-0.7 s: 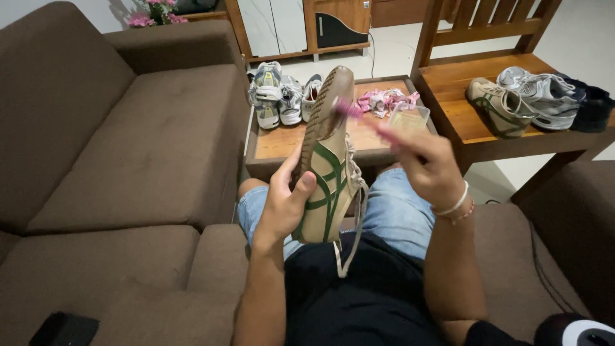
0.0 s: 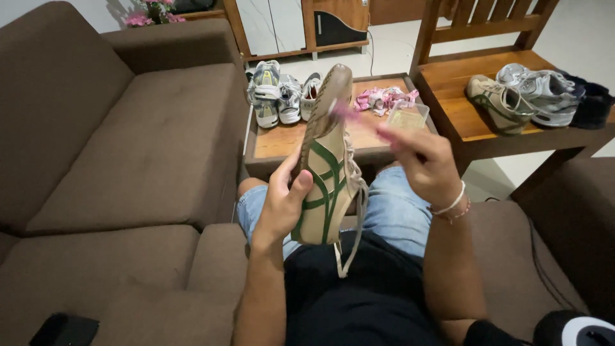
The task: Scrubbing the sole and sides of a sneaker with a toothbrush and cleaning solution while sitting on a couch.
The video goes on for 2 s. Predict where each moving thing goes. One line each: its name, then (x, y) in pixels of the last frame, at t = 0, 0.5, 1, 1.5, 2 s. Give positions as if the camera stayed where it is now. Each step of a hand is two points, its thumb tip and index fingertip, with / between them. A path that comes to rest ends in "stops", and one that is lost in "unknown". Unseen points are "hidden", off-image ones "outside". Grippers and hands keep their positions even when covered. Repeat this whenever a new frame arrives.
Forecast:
pink toothbrush: (370, 124) (356, 162) (359, 159) (359, 156) (355, 153)
left hand: (311, 167)/(313, 130) (296, 165)/(326, 148) (311, 163)/(323, 139) (315, 163)/(320, 134) (291, 158)/(314, 140)
right hand: (387, 146)/(372, 139) (379, 165)/(365, 157) (389, 153)/(367, 147) (391, 152)/(374, 143) (383, 161)/(364, 155)

